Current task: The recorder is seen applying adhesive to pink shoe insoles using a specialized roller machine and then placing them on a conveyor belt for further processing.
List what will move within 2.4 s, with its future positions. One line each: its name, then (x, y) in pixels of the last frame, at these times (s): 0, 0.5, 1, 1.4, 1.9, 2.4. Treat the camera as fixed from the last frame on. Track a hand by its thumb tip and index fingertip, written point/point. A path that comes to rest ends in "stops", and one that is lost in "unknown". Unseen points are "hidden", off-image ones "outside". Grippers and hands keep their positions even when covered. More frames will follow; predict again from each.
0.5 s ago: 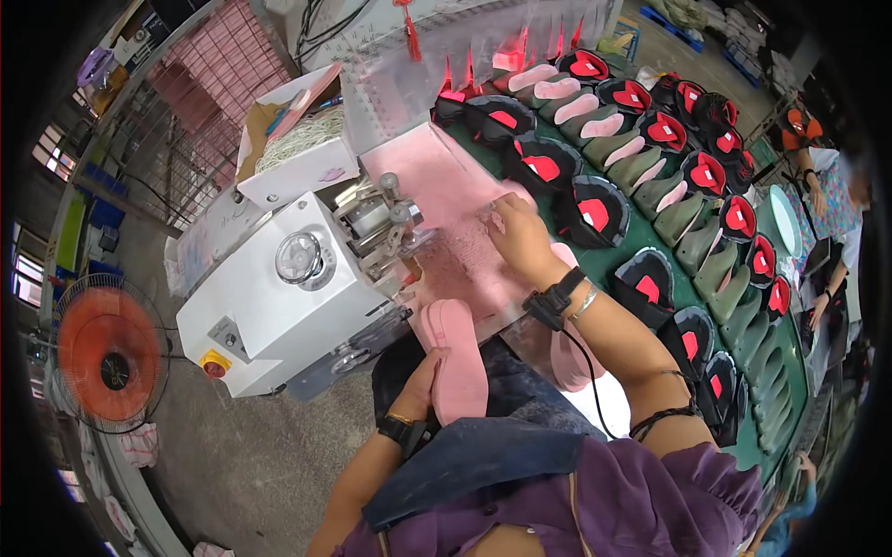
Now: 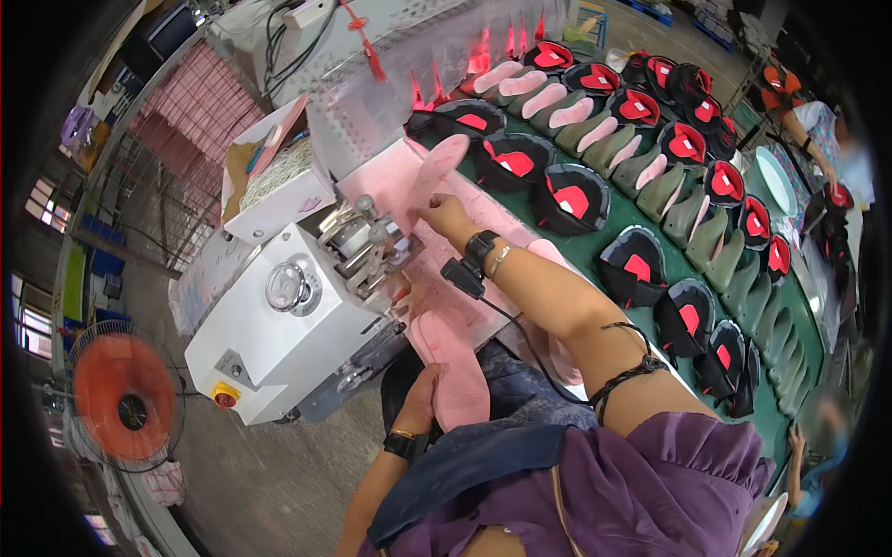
pink insole: (433, 174) (719, 246) (736, 244) hidden hidden hidden
pink insole: (456, 366) (441, 365) (448, 363) (471, 332) (416, 238) (416, 238)
right hand: (414, 214)/(426, 216) (704, 257)/(709, 260) (624, 246)/(625, 242) (475, 307)/(477, 305) (444, 257)/(447, 246) (430, 252)/(443, 254)

